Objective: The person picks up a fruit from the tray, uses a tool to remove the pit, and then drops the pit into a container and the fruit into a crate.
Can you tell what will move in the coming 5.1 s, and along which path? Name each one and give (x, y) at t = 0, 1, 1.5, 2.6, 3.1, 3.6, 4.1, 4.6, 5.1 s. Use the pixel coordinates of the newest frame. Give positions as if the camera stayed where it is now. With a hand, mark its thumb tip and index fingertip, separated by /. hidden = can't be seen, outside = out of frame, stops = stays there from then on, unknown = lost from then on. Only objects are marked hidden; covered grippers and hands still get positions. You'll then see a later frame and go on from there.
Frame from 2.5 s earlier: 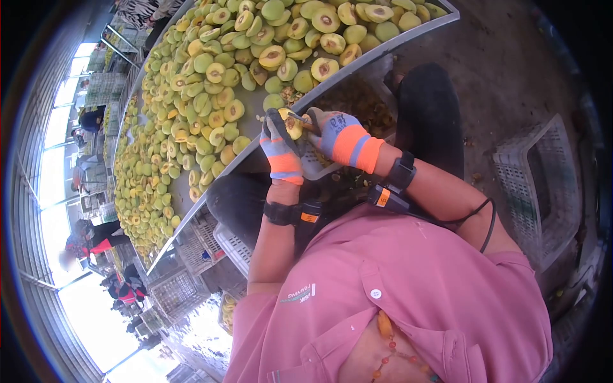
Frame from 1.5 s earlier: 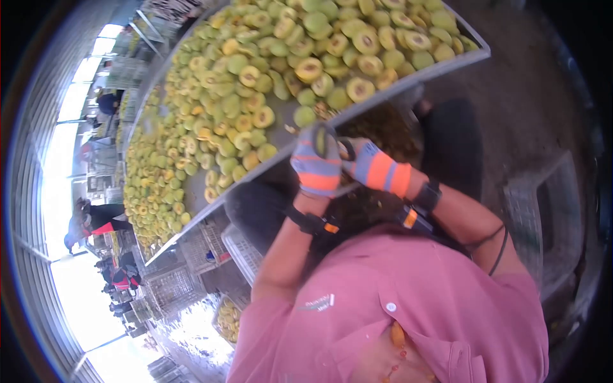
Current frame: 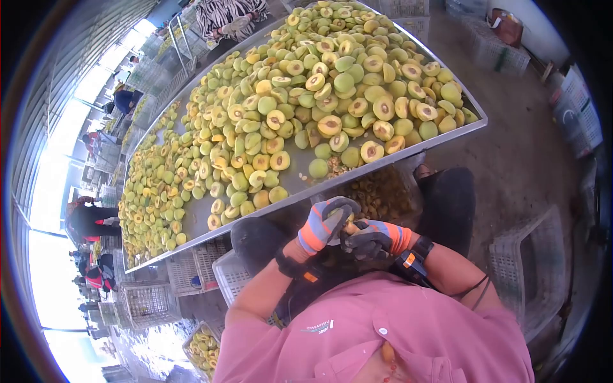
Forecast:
pitting knife with wooden handle: (351, 228) (356, 201) (344, 204) (338, 207) (331, 197) (323, 216) (342, 184) (356, 175) (344, 182)
yellow-green peach half: hidden hidden hidden hidden hidden hidden (291, 146) (339, 171) (324, 176)
left hand: (349, 211)/(355, 210) (222, 270)/(211, 268) (253, 112)/(245, 100) (236, 114)/(234, 111) (229, 113)/(231, 110) (255, 141)/(249, 127) (301, 156)/(293, 128) (339, 175)/(330, 141) (320, 165)/(325, 160)
right hand: (349, 240)/(346, 247) (349, 189)/(350, 192) (337, 208)/(345, 220) (332, 216)/(335, 218) (326, 206)/(328, 210) (317, 226)/(317, 227) (333, 190)/(332, 190) (344, 189)/(342, 191) (337, 193)/(340, 190)

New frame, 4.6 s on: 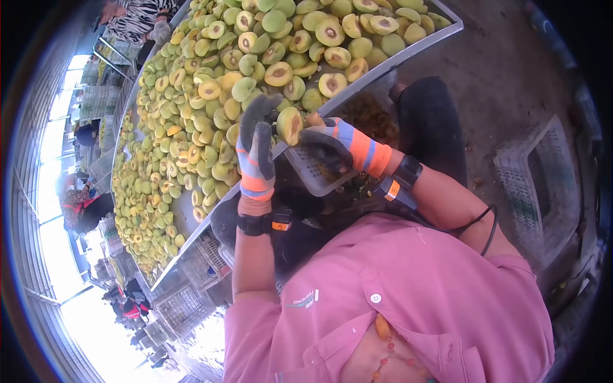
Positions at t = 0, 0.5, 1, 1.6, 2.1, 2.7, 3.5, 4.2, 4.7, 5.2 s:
pitting knife with wooden handle: (314, 121) (306, 132) (308, 129) (311, 158) (313, 161) (327, 141) (304, 147) (306, 161) (311, 166) (314, 149)
yellow-green peach half: (289, 125) (280, 132) (293, 134) (289, 145) (302, 145) hidden hidden hidden hidden hidden
yellow-green peach half: hidden hidden hidden hidden hidden (222, 172) (226, 145) (290, 151) hidden hidden
yellow-green peach half: hidden hidden hidden hidden hidden hidden hidden (240, 145) (240, 145) (257, 129)
left hand: (287, 133)/(265, 95) (271, 123)/(276, 115) (298, 132)/(286, 115) (298, 135)/(304, 131) (297, 133)/(309, 137) (213, 193)/(202, 198) (224, 143)/(221, 138) (282, 149)/(285, 138) (196, 231)/(182, 231) (263, 139)/(251, 124)
right hand: (304, 143)/(304, 144) (302, 147)/(306, 140) (309, 145)/(313, 134) (314, 183)/(307, 182) (315, 184)/(314, 185) (316, 150)/(325, 157) (299, 163)/(297, 155) (304, 181)/(304, 177) (311, 182)/(315, 180) (309, 162)/(310, 161)

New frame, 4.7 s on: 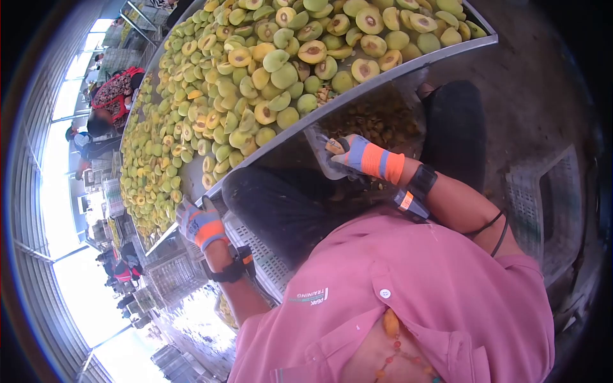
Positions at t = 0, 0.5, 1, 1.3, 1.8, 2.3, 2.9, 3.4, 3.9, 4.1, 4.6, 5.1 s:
pitting knife with wooden handle: (333, 146) (340, 128) (341, 109) (339, 110) (338, 120) (332, 127) (333, 129) hidden hidden hidden hidden (348, 149)
yellow-green peach half: (264, 113) (285, 100) (321, 119) (312, 130) (322, 121) (312, 123) (319, 125) (296, 129) (303, 129) (305, 132) (305, 124) (317, 142)
left hand: (204, 195)/(190, 193) (288, 112)/(278, 96) (309, 122)/(302, 97) (314, 120)/(314, 105) (311, 116)/(318, 105) (318, 124)/(308, 105) (301, 118)/(311, 110) (307, 121)/(301, 116) (315, 124)/(304, 115) (316, 126)/(307, 120) (312, 116)/(314, 118) (329, 133)/(324, 122)
right hand: (331, 160)/(334, 160) (333, 140)/(333, 140) (329, 120)/(329, 123) (328, 124)/(329, 116) (327, 132)/(327, 125) (328, 142)/(329, 140) (332, 143)/(335, 134) (332, 144)/(326, 131) (338, 137)/(334, 127) (338, 141)/(334, 132) (331, 151)/(326, 142) (340, 165)/(336, 158)

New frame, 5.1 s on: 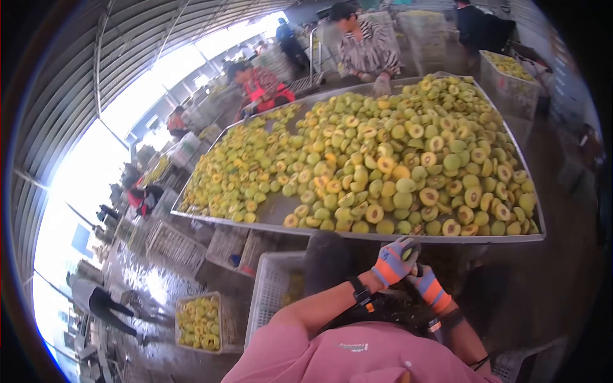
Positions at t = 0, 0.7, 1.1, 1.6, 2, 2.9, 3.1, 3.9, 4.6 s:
pitting knife with wooden handle: (415, 270) (414, 275) (416, 277) (418, 273) (429, 263) (421, 258) (437, 248) (426, 250) (413, 261)
yellow-green peach half: (408, 253) (411, 259) (413, 260) (416, 259) (378, 252) hidden hidden hidden hidden
yellow-green peach half: hidden hidden hidden hidden hidden hidden (374, 205) (405, 246) (411, 254)
left hand: (416, 253)/(417, 245) (418, 262)/(423, 257) (421, 265)/(426, 259) (422, 256)/(426, 254) (379, 239)/(381, 237) (368, 214)/(363, 199) (380, 223)/(381, 208) (405, 235)/(411, 232) (411, 237)/(417, 240)
right hand: (404, 277)/(403, 272) (401, 284)/(399, 280) (410, 287)/(402, 285) (416, 284)/(410, 287) (419, 265)/(416, 268) (411, 261)/(410, 266) (424, 249)/(421, 252) (417, 256)/(416, 249) (406, 268)/(405, 267)

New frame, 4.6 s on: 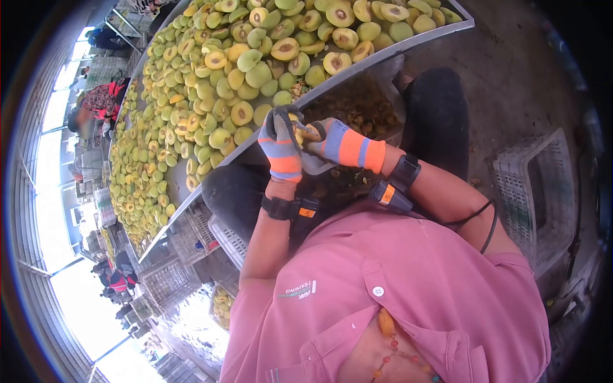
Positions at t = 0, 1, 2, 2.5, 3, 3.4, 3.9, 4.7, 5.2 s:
pitting knife with wooden handle: (310, 132) (321, 147) (325, 159) (334, 153) (309, 150) (321, 111) (331, 109) (317, 120) (307, 112)
yellow-green peach half: (297, 130) (292, 139) (301, 148) (289, 153) (280, 165) (208, 202) hidden hidden hidden
yellow-green peach half: hidden hidden hidden hidden hidden hidden hidden (204, 122) (282, 126)
left hand: (279, 113)/(292, 109) (302, 138)/(301, 133) (311, 153)/(311, 149) (299, 150)/(307, 147) (281, 158)/(278, 146) (197, 198)/(203, 185) (223, 214)/(222, 216) (216, 125)/(203, 114) (286, 135)/(261, 96)
right hand: (307, 147)/(307, 144) (322, 164)/(315, 162) (328, 175)/(318, 171) (338, 166)/(326, 165) (311, 165)/(310, 172) (308, 115)/(305, 120) (318, 111)/(318, 117) (309, 131)/(315, 138) (295, 125)/(301, 132)

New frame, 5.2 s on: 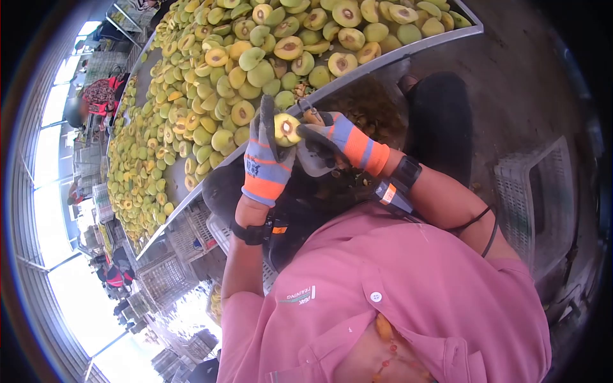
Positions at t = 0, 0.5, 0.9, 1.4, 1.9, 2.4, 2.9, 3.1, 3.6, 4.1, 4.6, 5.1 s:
pitting knife with wooden handle: (311, 115) (307, 124) (306, 130) (321, 109) (317, 117) (308, 130) (316, 138) (318, 135) (319, 137) (317, 135) (317, 138) (320, 145)
yellow-green peach half: (285, 129) (283, 131) (292, 134) (287, 136) (293, 130) (294, 126) (293, 124) (297, 123) (305, 138) (295, 130) (298, 129) (305, 132)
left hand: (289, 138)/(263, 98) (292, 136)/(280, 115) (288, 135)/(277, 113) (276, 120)/(284, 118) (277, 119)/(288, 107) (276, 112)/(291, 113) (297, 113)/(295, 119) (300, 109)/(297, 114) (298, 117)/(300, 112) (303, 123)/(301, 113) (304, 123)/(308, 118) (302, 134)/(307, 121)
right hand: (299, 129)/(305, 136) (300, 138)/(297, 132) (306, 146)/(302, 140) (312, 132)/(308, 128) (303, 124)/(307, 134) (306, 144)/(304, 136) (315, 152)/(316, 150) (314, 148)/(313, 146) (320, 150)/(319, 148) (307, 150)/(309, 148) (322, 162)/(328, 165) (322, 167)/(325, 171)

